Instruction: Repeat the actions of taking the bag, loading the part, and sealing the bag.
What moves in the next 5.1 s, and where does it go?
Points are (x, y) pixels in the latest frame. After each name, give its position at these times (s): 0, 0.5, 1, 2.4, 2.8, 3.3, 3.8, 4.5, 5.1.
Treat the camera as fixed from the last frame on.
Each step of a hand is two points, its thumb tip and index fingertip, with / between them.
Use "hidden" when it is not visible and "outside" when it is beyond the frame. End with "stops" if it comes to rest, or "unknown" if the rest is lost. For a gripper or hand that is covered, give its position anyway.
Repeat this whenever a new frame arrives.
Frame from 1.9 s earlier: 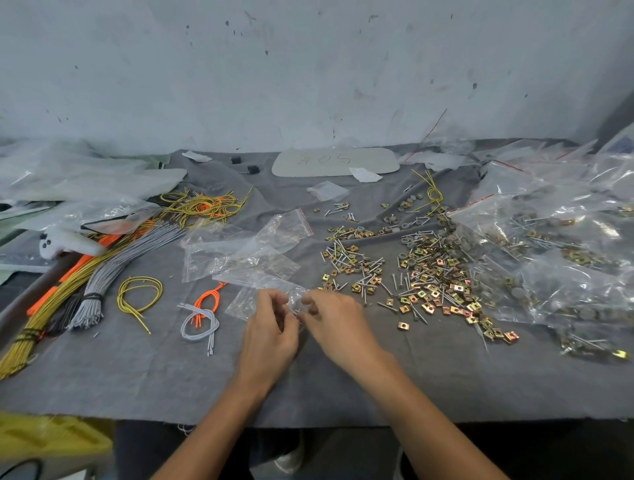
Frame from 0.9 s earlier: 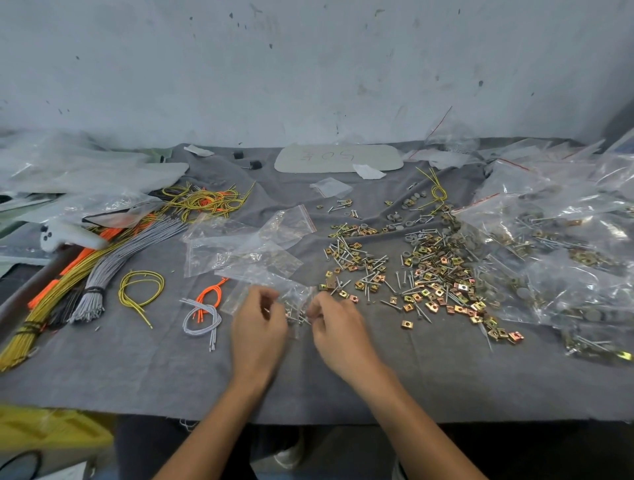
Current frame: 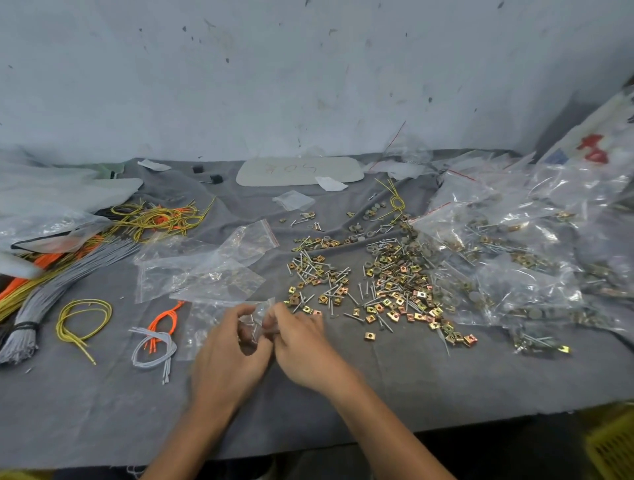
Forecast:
clear zip bag with hardware: (230, 325) (233, 327) hidden (237, 326) (229, 323) (232, 324) (229, 328) (245, 320) (244, 320)
left hand: (271, 335)/(256, 311) (289, 339)/(271, 315) unknown
right hand: (283, 336)/(265, 325) (331, 273)/(326, 274) unknown

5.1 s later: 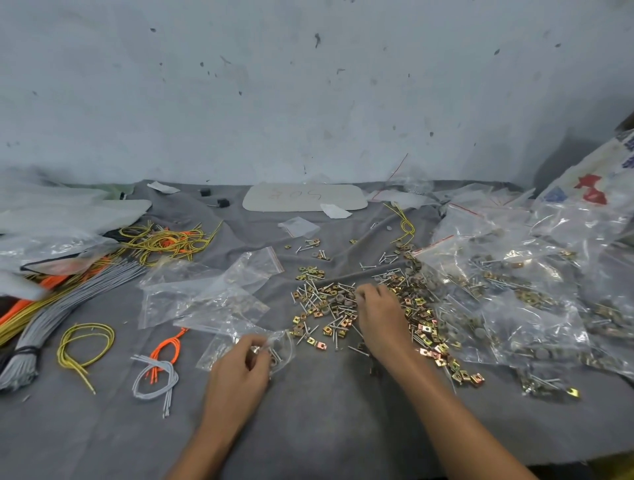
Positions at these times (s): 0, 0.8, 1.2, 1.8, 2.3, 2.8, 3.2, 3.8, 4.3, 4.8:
left hand: (270, 346)/(272, 345) (257, 355)/(261, 340) (256, 354)/(262, 341) (257, 352)/(264, 341) (257, 352)/(264, 342) (257, 351)/(263, 340) (263, 350)/(265, 341) (258, 347)/(262, 342) (257, 349)/(261, 341) (290, 379)/(262, 346)
right hand: (361, 295)/(357, 294) (276, 352)/(275, 350) (277, 353)/(270, 347) (339, 294)/(333, 293) (330, 291)/(332, 294) (276, 345)/(275, 347) (274, 352)/(273, 349) (322, 311)/(316, 310) (274, 349)/(269, 344) (285, 318)/(277, 314)

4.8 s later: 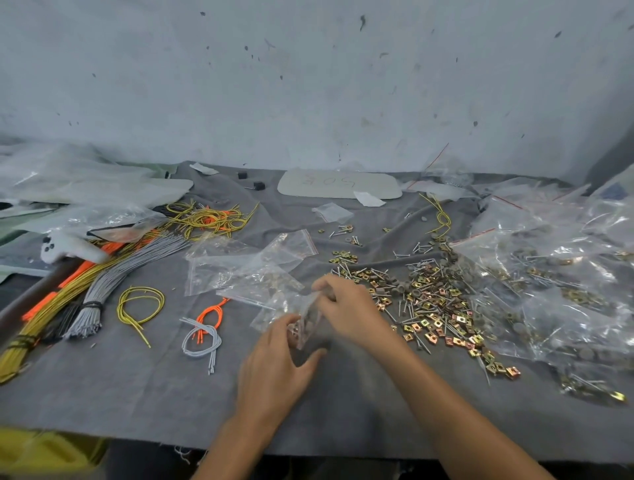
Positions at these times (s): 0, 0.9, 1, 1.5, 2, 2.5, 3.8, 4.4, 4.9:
clear zip bag with hardware: (290, 317) (324, 368) (330, 371) (364, 399) (376, 393) (383, 398) (488, 310) hidden hidden
bunch of gray round caps: hidden (324, 404) (334, 400) (368, 433) (372, 429) (381, 435) (491, 347) hidden hidden
left hand: (325, 352)/(299, 320) (312, 313)/(316, 311) (320, 319)/(325, 320) (361, 354)/(353, 330) (369, 345)/(367, 331) (389, 352)/(384, 335) (355, 316)/(363, 303) (297, 305)/(304, 299) (297, 266)/(276, 262)
right hand: (321, 295)/(313, 292) (334, 316)/(330, 292) (337, 320)/(340, 313) (360, 340)/(366, 335) (378, 341)/(380, 336) (393, 343)/(397, 342) (522, 305)/(515, 318) (396, 321)/(401, 310) (335, 347)/(341, 340)

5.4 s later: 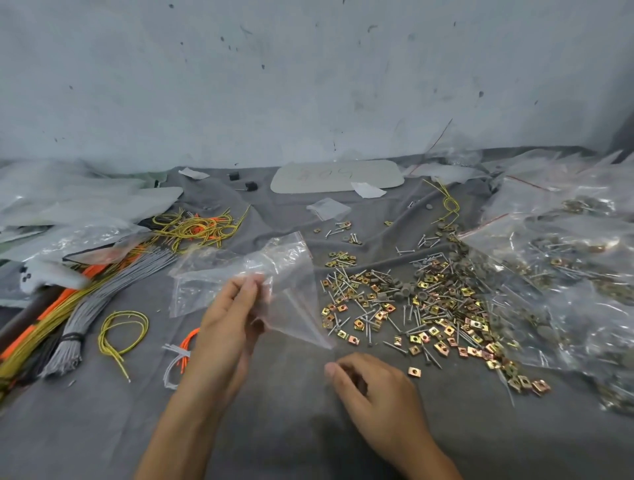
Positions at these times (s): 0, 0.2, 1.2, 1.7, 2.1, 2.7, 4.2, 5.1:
clear zip bag with red seal: (287, 302) (290, 316) (286, 351) (284, 364) (265, 356) stops
left hand: (258, 282)/(269, 285) (256, 300)/(265, 300) (315, 371)/(306, 385) (291, 385)/(303, 363) (290, 364)/(297, 340) (301, 364)/(298, 333) (292, 363)/(295, 333) (294, 363)/(297, 331)
right hand: (329, 368)/(336, 366) (371, 353)/(336, 339) (316, 365)/(317, 372) (309, 381)/(317, 369) (350, 335)/(349, 327) (333, 340)/(335, 340) (348, 306)/(339, 301) (310, 350)/(307, 340)

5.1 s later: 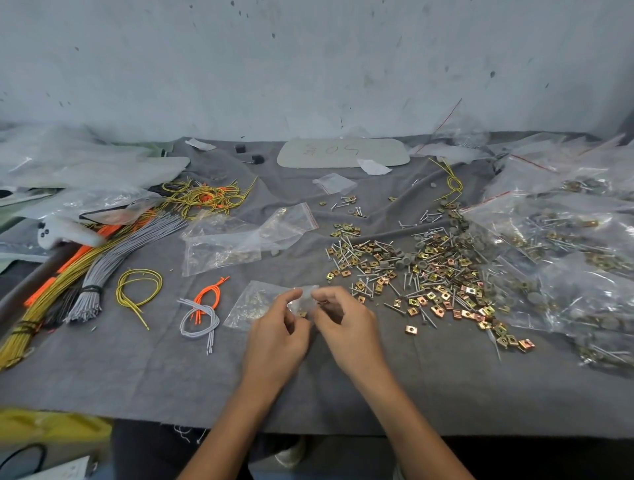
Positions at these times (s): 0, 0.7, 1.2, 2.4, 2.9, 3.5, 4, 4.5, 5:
bunch of brass square clips: (317, 307) (306, 315) (298, 321) (302, 325) (298, 325) (305, 322) (311, 319) (310, 319) hidden
silver screw: hidden hidden hidden hidden hidden hidden (354, 288) (330, 297) (323, 311)
left hand: (301, 317)/(303, 289) (293, 314)/(296, 290) (287, 314)/(301, 294) (289, 324)/(290, 299) (318, 328)/(305, 313) (304, 310)/(308, 307) (303, 309)/(309, 303) (301, 308)/(307, 300) (301, 307)/(309, 294)
right hand: (316, 306)/(313, 296) (315, 329)/(316, 325) (328, 318)/(325, 315) (326, 319)/(320, 320) (324, 325)/(317, 318) (347, 298)/(344, 300) (353, 292)/(353, 276) (341, 301)/(340, 305) (311, 314)/(305, 307)

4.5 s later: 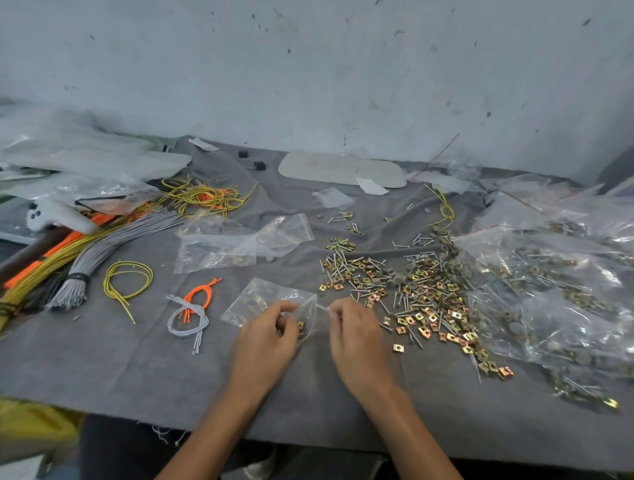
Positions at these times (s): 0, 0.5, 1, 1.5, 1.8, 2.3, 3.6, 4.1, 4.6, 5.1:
silver screw: (323, 308) (315, 321) (306, 334) (307, 331) (306, 331) hidden hidden hidden hidden hidden
right hand: (333, 313)/(331, 317) (302, 323)/(297, 315) (332, 311)/(329, 304) (340, 312)/(338, 306) (344, 322)/(336, 316) (312, 329)/(305, 318) (383, 316)/(380, 312) (301, 323)/(296, 315) (351, 300)/(350, 299) (367, 294)/(371, 288)

